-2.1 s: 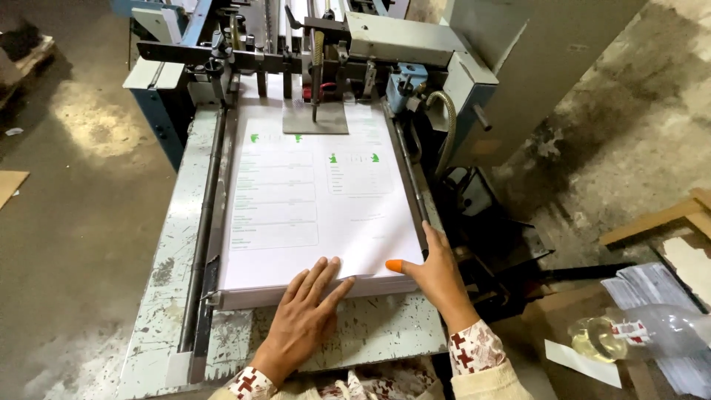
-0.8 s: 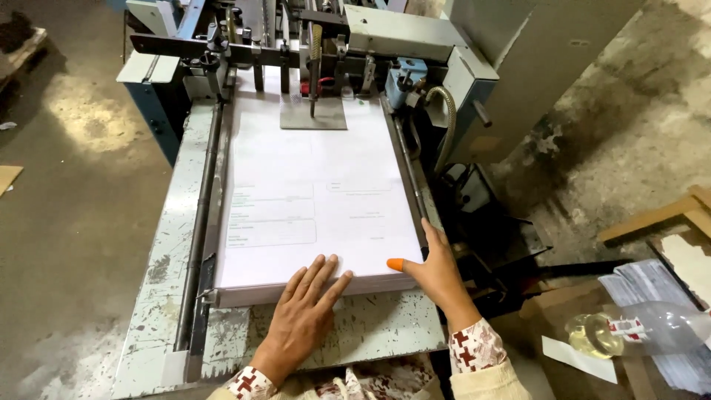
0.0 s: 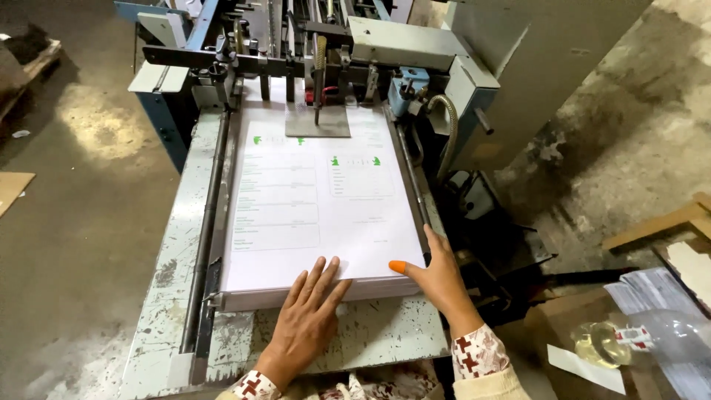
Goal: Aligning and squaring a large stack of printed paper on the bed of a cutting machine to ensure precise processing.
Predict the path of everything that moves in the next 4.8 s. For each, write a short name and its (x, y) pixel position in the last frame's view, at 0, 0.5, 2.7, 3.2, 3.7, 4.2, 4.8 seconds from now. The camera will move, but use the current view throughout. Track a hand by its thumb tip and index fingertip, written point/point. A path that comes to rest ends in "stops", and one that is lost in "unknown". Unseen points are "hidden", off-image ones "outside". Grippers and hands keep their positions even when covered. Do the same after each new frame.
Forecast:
stack of white printed paper sheets: (319, 200) (318, 198) (292, 203) (304, 195) (319, 195) stops
left hand: (326, 309)/(349, 276) (330, 312)/(355, 281) (337, 329)/(346, 294) (346, 310)/(349, 279) (332, 319)/(348, 287) (333, 308)/(355, 273) (336, 304)/(360, 276)

